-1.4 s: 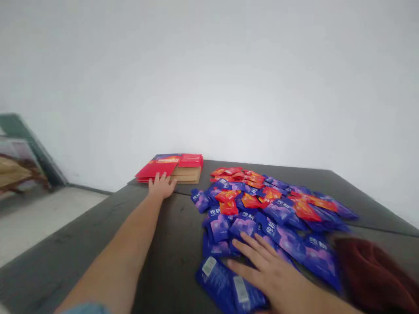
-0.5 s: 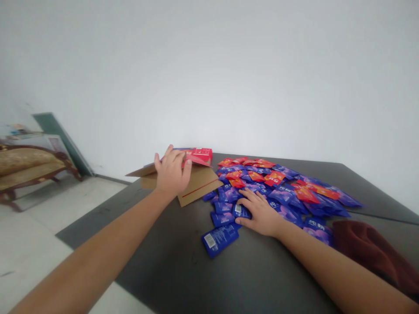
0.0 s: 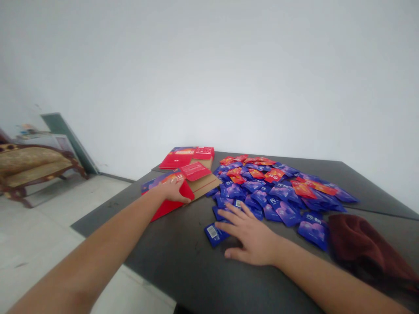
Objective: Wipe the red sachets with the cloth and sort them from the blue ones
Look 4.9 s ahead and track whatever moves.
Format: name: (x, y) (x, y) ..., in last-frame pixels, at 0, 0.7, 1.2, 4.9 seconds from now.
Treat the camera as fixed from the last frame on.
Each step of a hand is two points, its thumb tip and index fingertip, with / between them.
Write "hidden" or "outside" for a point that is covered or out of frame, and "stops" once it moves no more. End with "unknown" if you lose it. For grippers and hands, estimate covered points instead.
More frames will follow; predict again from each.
red cardboard box: (180, 186) (177, 185) (179, 169) (138, 184)
blue sachet: (217, 233) (221, 195) (227, 192) (227, 192)
left hand: (192, 201)/(184, 178) (192, 200)/(190, 191) (176, 168)/(177, 166) (225, 192)/(222, 173)
right hand: (228, 254)/(216, 223) (227, 199)/(223, 193) (231, 196)/(233, 173) (186, 248)/(175, 231)

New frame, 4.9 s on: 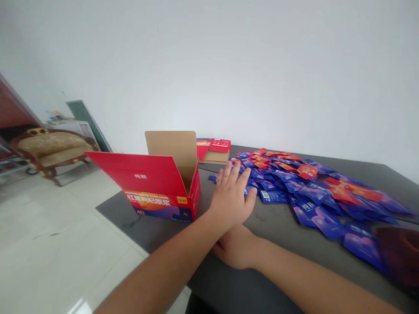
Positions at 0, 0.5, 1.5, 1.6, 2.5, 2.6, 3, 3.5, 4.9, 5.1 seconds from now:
red cardboard box: (209, 149) (209, 149) (209, 149) (209, 149) (212, 148) (212, 148) (211, 148) (222, 150) (264, 159) (273, 155)
left hand: (254, 189)/(249, 168) (219, 166)/(211, 162) (213, 160)/(206, 157) unknown
right hand: (210, 244)/(197, 225) (223, 258)/(211, 232) (221, 257)/(212, 231) (222, 257)/(213, 232) (221, 255)/(212, 230) (221, 256)/(212, 231) (221, 256)/(212, 231) (222, 257)/(213, 231) (224, 239)/(219, 213) (235, 251)/(226, 218)

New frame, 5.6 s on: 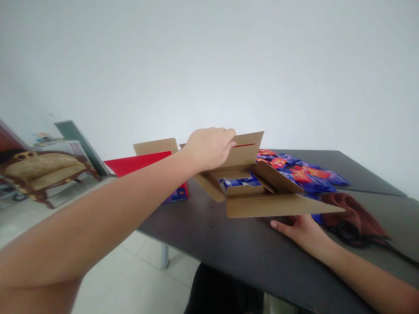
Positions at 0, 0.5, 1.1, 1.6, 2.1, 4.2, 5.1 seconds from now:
red cardboard box: (151, 164) (151, 164) (151, 164) (152, 172) (148, 170) (177, 154) (177, 154)
red cardboard box: (249, 179) (252, 183) (254, 178) (253, 180) (252, 179) (231, 197) (155, 213)
left hand: (233, 143)/(228, 141) (233, 150)/(227, 152) (199, 160)/(197, 138) (190, 177)/(190, 166) (180, 173)/(184, 168) unknown
right hand: (271, 220)/(275, 206) (276, 204)/(272, 195) (281, 201)/(276, 194) (280, 202)/(276, 195) (280, 201)/(275, 194) (274, 257)/(265, 208) (198, 290)/(205, 220)

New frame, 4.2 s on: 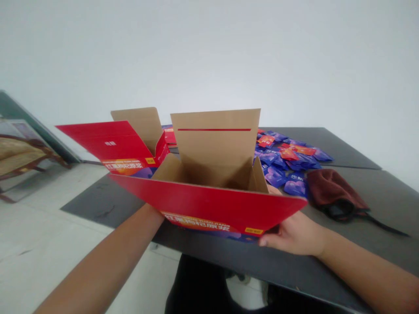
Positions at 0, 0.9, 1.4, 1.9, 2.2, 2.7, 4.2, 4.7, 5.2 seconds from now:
red cardboard box: (213, 181) (115, 208) (103, 174) (108, 176) stops
red cardboard box: (170, 136) (170, 136) (170, 136) (170, 136) (170, 136) (170, 136) (147, 111) (150, 107) (205, 99)
right hand: (259, 244)/(251, 191) (173, 288)/(183, 209) (139, 218)/(150, 187) (200, 163)/(200, 164) (203, 143)/(206, 141) (192, 146)/(194, 143) (195, 151)/(197, 147) (200, 127)/(200, 124) (244, 86)/(249, 89)

